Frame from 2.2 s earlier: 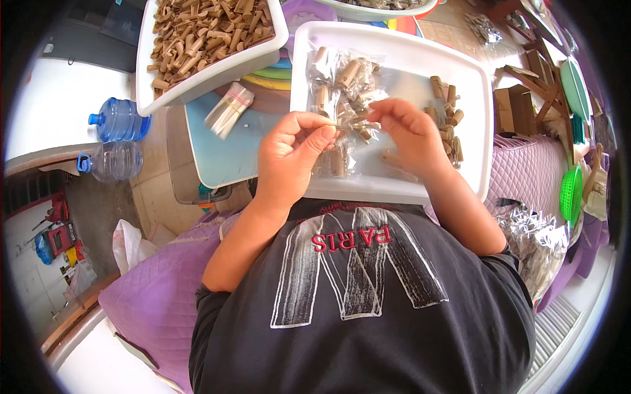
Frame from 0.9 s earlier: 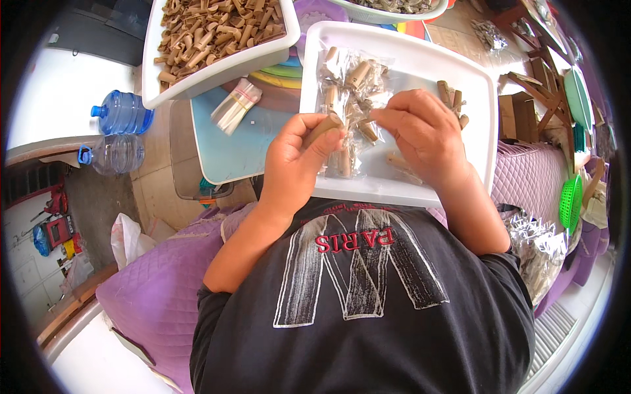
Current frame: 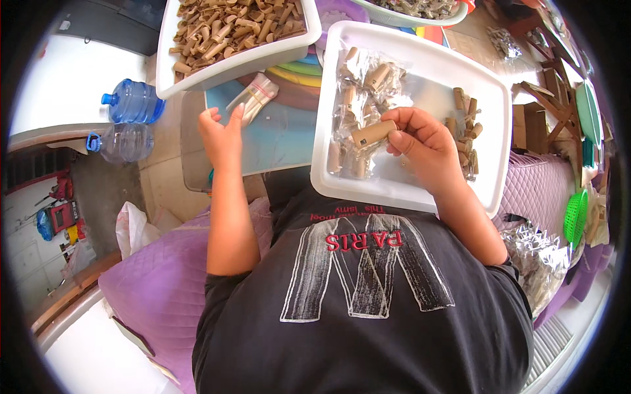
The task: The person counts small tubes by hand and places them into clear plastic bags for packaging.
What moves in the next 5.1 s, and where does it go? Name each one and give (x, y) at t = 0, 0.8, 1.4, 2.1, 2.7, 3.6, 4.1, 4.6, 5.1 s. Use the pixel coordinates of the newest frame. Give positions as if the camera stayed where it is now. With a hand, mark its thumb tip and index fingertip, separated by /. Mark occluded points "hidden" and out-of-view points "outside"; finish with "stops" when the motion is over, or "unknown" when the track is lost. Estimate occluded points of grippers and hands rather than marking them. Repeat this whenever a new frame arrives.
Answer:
small brown tube: (374, 133) (367, 125) (357, 124) (341, 141) (338, 156) (346, 159) (340, 151) (345, 160) (398, 89)
small clear plastic bag: (240, 100) (246, 115) (316, 162) (333, 150) (341, 144) (349, 152) (345, 148) (351, 154) (402, 89)
left hand: (240, 106)/(217, 109) (243, 130)/(242, 130) (317, 158)/(314, 157) (339, 157)/(336, 142) (335, 141)/(337, 129) (343, 136)/(347, 128) (321, 127)/(328, 122) (324, 137)/(331, 137) (313, 128)/(301, 104)
right hand: (391, 136)/(382, 119) (385, 129)/(379, 112) (381, 133)/(378, 114) (362, 146)/(353, 129) (357, 137)/(356, 107) (358, 118)/(359, 118) (369, 121)/(360, 121) (368, 130)/(361, 129) (420, 84)/(416, 89)

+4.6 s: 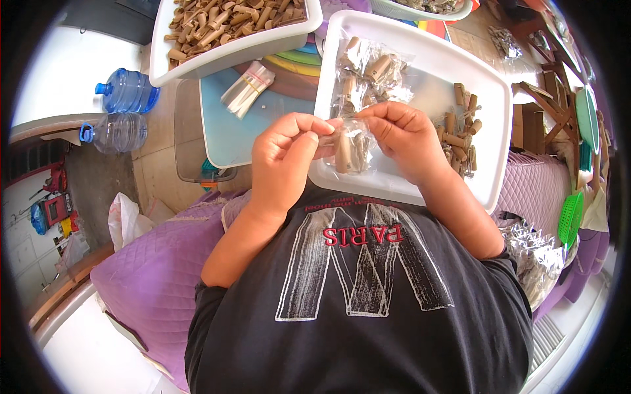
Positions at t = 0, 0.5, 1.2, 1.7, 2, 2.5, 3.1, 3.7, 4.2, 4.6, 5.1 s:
small brown tube: (342, 152) (398, 80) (380, 68) stops
small clear plastic bag: (348, 146) (402, 80) (384, 70) stops
small brown tube: hidden (411, 159) (396, 138) (370, 128) (359, 115) (362, 121) (366, 122) (360, 123) (368, 118) (357, 121) (356, 127)
small clear plastic bag: hidden hidden hidden hidden hidden hidden (238, 92) (233, 105) (300, 140) (309, 148) (323, 150)
left hand: (320, 128)/(328, 128) (309, 119)/(296, 93) (354, 137)/(352, 111) (359, 137)/(357, 119) (341, 125)/(338, 113) (349, 130)/(345, 116) (231, 104)/(223, 110) (219, 123)/(218, 123) (293, 134)/(292, 135) (303, 141)/(302, 138) (314, 140)/(316, 120)
right hand: (366, 121)/(359, 120) (420, 77)/(416, 81) (405, 146)/(404, 141) (386, 130)/(386, 114) (409, 107)/(391, 101) (380, 129)/(375, 105) (384, 128)/(378, 110) (378, 131)/(374, 111) (389, 129)/(390, 110) (381, 129)/(378, 111) (375, 135)/(375, 111)

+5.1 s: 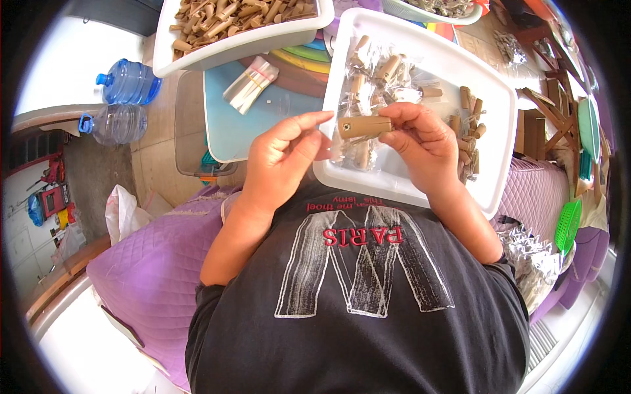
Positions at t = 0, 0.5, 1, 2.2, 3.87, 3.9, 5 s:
small brown tube: (365, 126) (365, 140) (380, 103) (344, 115) (334, 139) (334, 139) (324, 135)
small clear plastic bag: (330, 148) (349, 167) (312, 128) (308, 138) (325, 154) (325, 154) (326, 135)
left hand: (322, 137)/(324, 117) (345, 154)/(340, 137) (310, 137)/(307, 133) (301, 137)/(301, 145) (327, 147)/(330, 136) (327, 147)/(331, 135) (315, 141)/(319, 126)
right hand: (383, 135)/(385, 111) (380, 142)/(377, 124) (390, 122)/(393, 103) (360, 136)/(362, 118) (353, 143)/(346, 122) (350, 145)/(346, 124) (375, 103)/(364, 89)

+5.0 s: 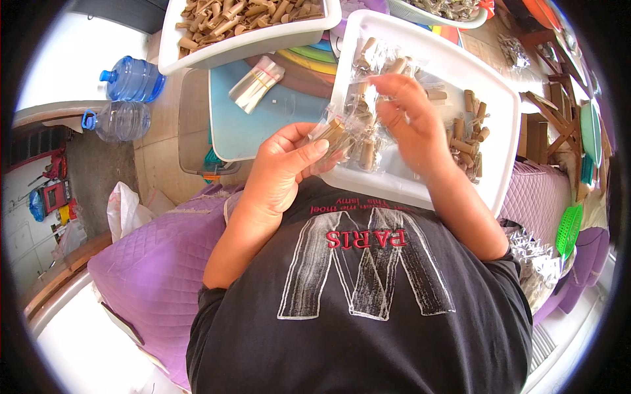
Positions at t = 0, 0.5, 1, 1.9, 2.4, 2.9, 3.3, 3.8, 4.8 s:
small brown tube: (330, 136) (331, 154) (333, 153) (338, 150) (345, 157) (348, 161) (382, 61) stops
small clear plastic bag: (332, 136) (335, 140) (338, 148) (344, 147) (347, 156) (347, 159) (383, 63) stops
small brown tube: hidden hidden hidden hidden hidden hidden hidden (417, 144) (358, 143)
left hand: (322, 141)/(325, 127) (324, 132)/(326, 121) (324, 127)/(331, 119) (322, 126)/(329, 119) (320, 132)/(329, 127) (330, 135)/(324, 113) (309, 128)/(302, 106) (342, 135)/(341, 114) (371, 147)/(372, 134)
right hand: (382, 105)/(371, 91) (353, 134)/(350, 110) (362, 118)/(359, 97) (378, 111)/(369, 107) (366, 132)/(362, 128) (363, 134)/(357, 136) (435, 139)/(428, 134) (430, 136)/(427, 130) (431, 110)/(423, 101)

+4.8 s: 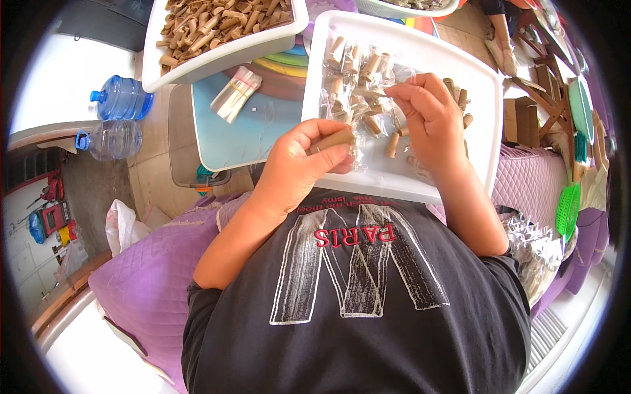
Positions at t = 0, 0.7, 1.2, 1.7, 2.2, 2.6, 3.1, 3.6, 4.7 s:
small brown tube: (332, 141) (335, 137) (353, 123) (349, 123) (345, 124) (346, 117) (333, 124) (331, 135) (322, 152)
small clear plastic bag: hidden hidden hidden (224, 101) (221, 114) (273, 122) (305, 145) (326, 141) (328, 148)
left hand: (344, 143)/(346, 131) (342, 138)/(342, 132) (283, 111)/(268, 106) (221, 111)/(214, 120) (214, 126)/(212, 132) (252, 134)/(249, 135) (302, 147)/(297, 139) (329, 151)/(327, 130) (318, 126)/(324, 121)
right hand: (403, 100)/(393, 92) (359, 147)/(353, 123) (366, 133)/(360, 115) unknown

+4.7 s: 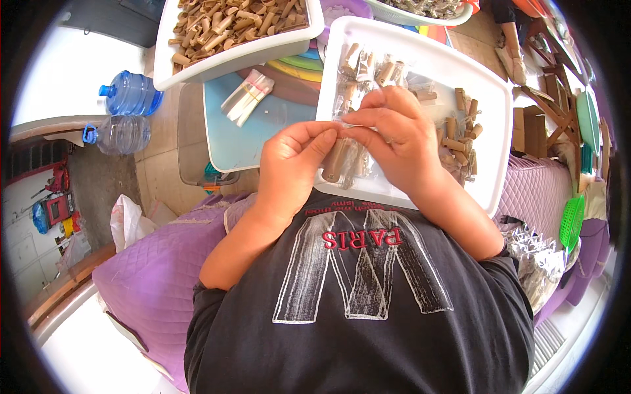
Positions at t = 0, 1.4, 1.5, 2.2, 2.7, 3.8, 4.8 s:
small brown tube: (335, 160) (336, 160) (335, 157) (335, 159) (341, 159) hidden (348, 143)
small clear plastic bag: (341, 156) (342, 155) (341, 152) (340, 153) (346, 155) hidden (353, 145)
left hand: (332, 133)/(338, 128) (327, 134)/(332, 131) (323, 131)/(327, 129) (323, 134)/(328, 123) (318, 134)/(327, 134) (355, 188)/(359, 171) (155, 175)/(139, 165)
right hand: (359, 129)/(356, 117) (429, 69)/(416, 67) (412, 86)/(399, 89) (359, 137)/(357, 135) (366, 126)/(363, 132) (360, 177)/(312, 149) (425, 161)/(429, 155)

